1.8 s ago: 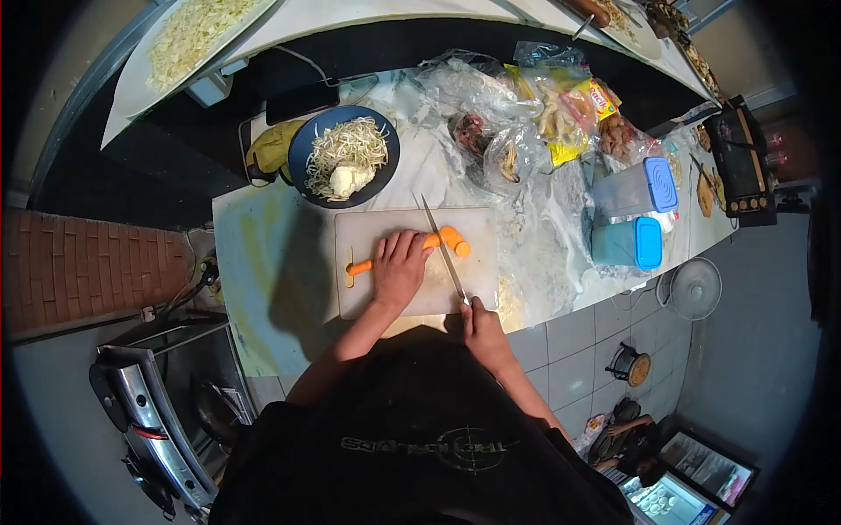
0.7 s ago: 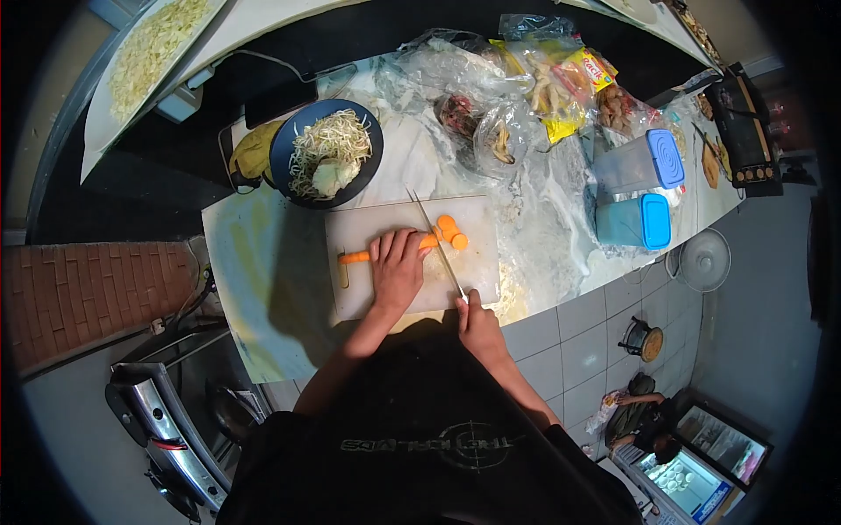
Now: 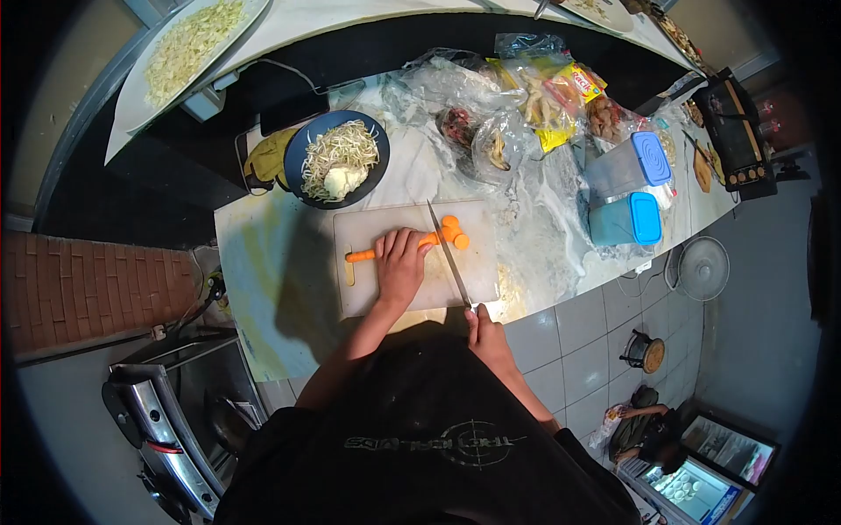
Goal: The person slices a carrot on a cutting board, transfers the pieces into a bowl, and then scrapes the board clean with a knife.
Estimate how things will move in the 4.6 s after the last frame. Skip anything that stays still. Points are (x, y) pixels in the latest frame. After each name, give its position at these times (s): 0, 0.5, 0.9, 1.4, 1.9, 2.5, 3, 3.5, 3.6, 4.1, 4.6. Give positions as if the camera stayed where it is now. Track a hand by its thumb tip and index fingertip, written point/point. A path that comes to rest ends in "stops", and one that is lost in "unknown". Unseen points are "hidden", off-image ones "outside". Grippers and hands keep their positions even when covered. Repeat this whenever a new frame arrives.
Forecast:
right hand: (466, 309)/(475, 316) (461, 310)/(471, 315) (456, 303)/(465, 309) (459, 296)/(469, 299) (462, 303)/(468, 311) (457, 301)/(462, 311) (451, 295)/(460, 301) (465, 304)/(472, 303) (465, 305)/(471, 304) (458, 306)/(465, 313) (451, 299)/(460, 303)

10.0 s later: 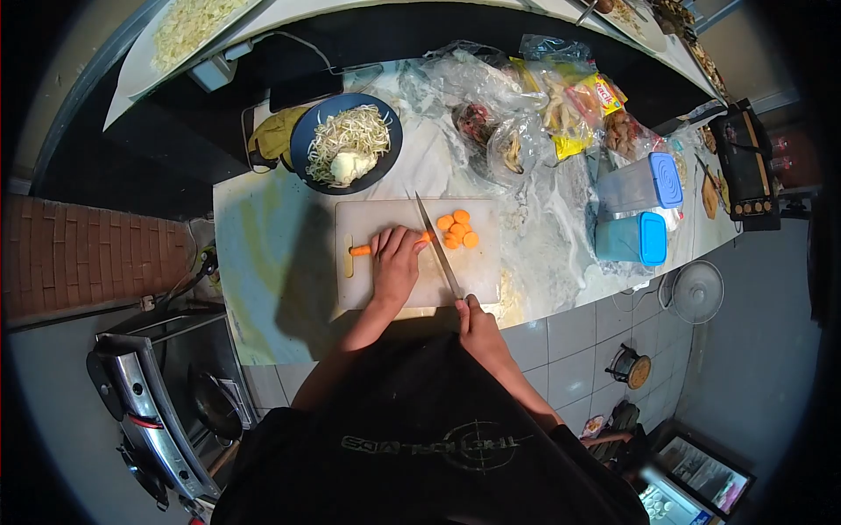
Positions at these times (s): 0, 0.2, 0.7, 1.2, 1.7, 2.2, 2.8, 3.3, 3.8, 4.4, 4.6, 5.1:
right hand: (457, 299)/(463, 305) (452, 297)/(460, 302) (449, 294)/(457, 296) (449, 289)/(458, 291) (459, 303)/(471, 301) (462, 299)/(468, 301) (457, 300)/(463, 305) (448, 293)/(455, 297) (468, 293)/(475, 291) (456, 299)/(464, 296) (456, 300)/(463, 299) (447, 295)/(455, 297)

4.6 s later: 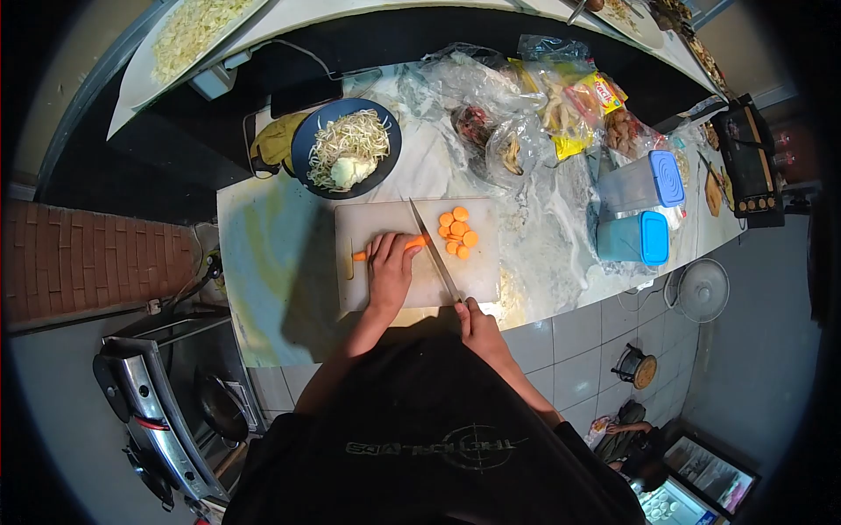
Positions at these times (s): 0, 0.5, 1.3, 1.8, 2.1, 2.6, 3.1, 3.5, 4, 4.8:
kitchen knife: (436, 256) (431, 256) (436, 252) (435, 254) (431, 256) (430, 254) (443, 259) (451, 253) (451, 250) (471, 240)
peeled carrot: (389, 249) (390, 249) (391, 248) (391, 248) (389, 247) (391, 249) (394, 246) (402, 242) (404, 245) (419, 238)
left hand: (417, 245)/(414, 235) (416, 247)/(416, 244) (414, 245)/(414, 238) (414, 244)/(414, 238) (413, 244)/(415, 241) (414, 245)/(417, 239) (411, 246)/(413, 231) (420, 243)/(424, 228) (419, 248)/(415, 235) (436, 235)/(434, 221)
right hand: (457, 302)/(464, 301) (447, 297)/(456, 299) (458, 298)/(463, 301) (456, 299)/(463, 299) (449, 300)/(459, 303) (448, 293)/(460, 293) (463, 304)/(470, 305) (471, 299)/(475, 300) (476, 293)/(481, 290) (501, 269)/(502, 273)

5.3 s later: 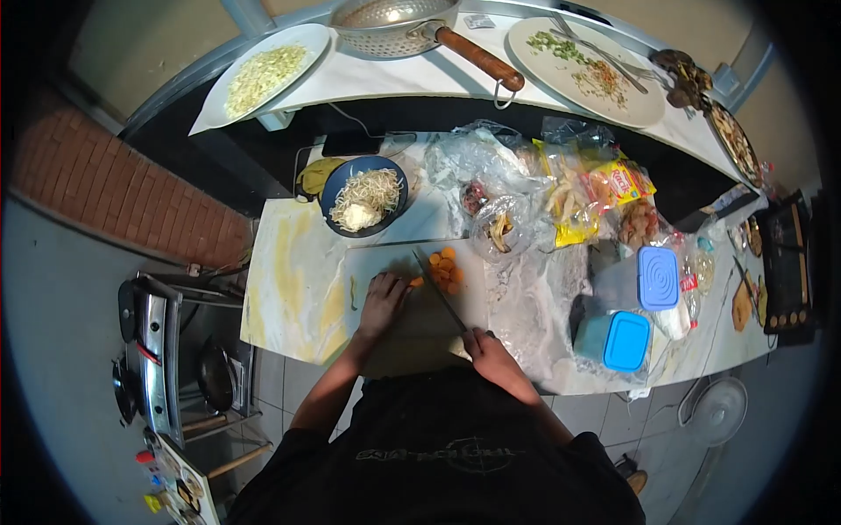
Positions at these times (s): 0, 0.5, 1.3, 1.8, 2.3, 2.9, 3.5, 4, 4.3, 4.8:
kitchen knife: (443, 298) (444, 301) (430, 305) (427, 307) (429, 302) (435, 300) (426, 303) (426, 300) (425, 295) (421, 301)
right hand: (467, 332)/(471, 336) (451, 348)/(455, 352) (441, 350)/(445, 357) (433, 351)/(439, 362) (430, 344)/(439, 353) (438, 342)/(446, 353) (431, 347)/(438, 357) (429, 338)/(436, 350) (429, 332)/(438, 342) (426, 345)/(434, 353)

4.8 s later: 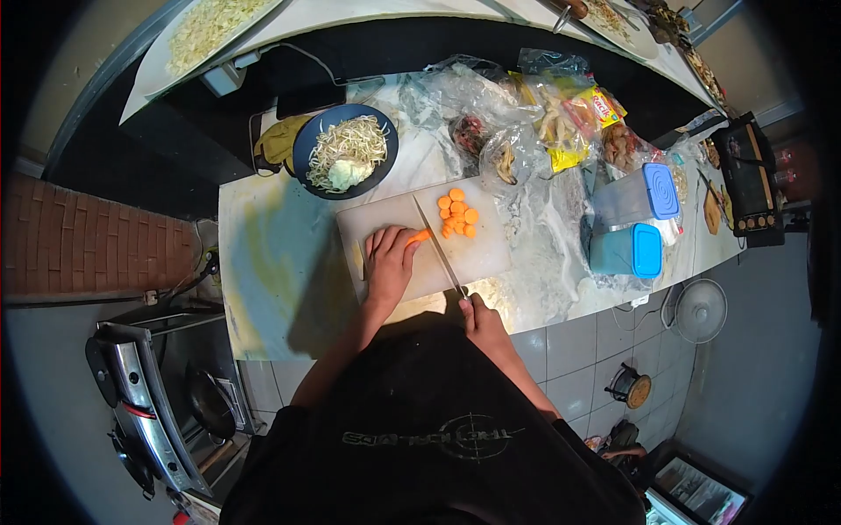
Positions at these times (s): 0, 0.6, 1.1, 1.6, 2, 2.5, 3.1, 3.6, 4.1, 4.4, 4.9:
right hand: (461, 297)/(468, 304) (460, 297)/(466, 305) (450, 284)/(458, 286) (462, 294)/(468, 303) (460, 296)/(465, 306) (453, 290)/(462, 294) (460, 293)/(466, 302) (449, 290)/(458, 297) (464, 295)/(473, 302) (459, 298)/(465, 307) (450, 295)/(461, 299)

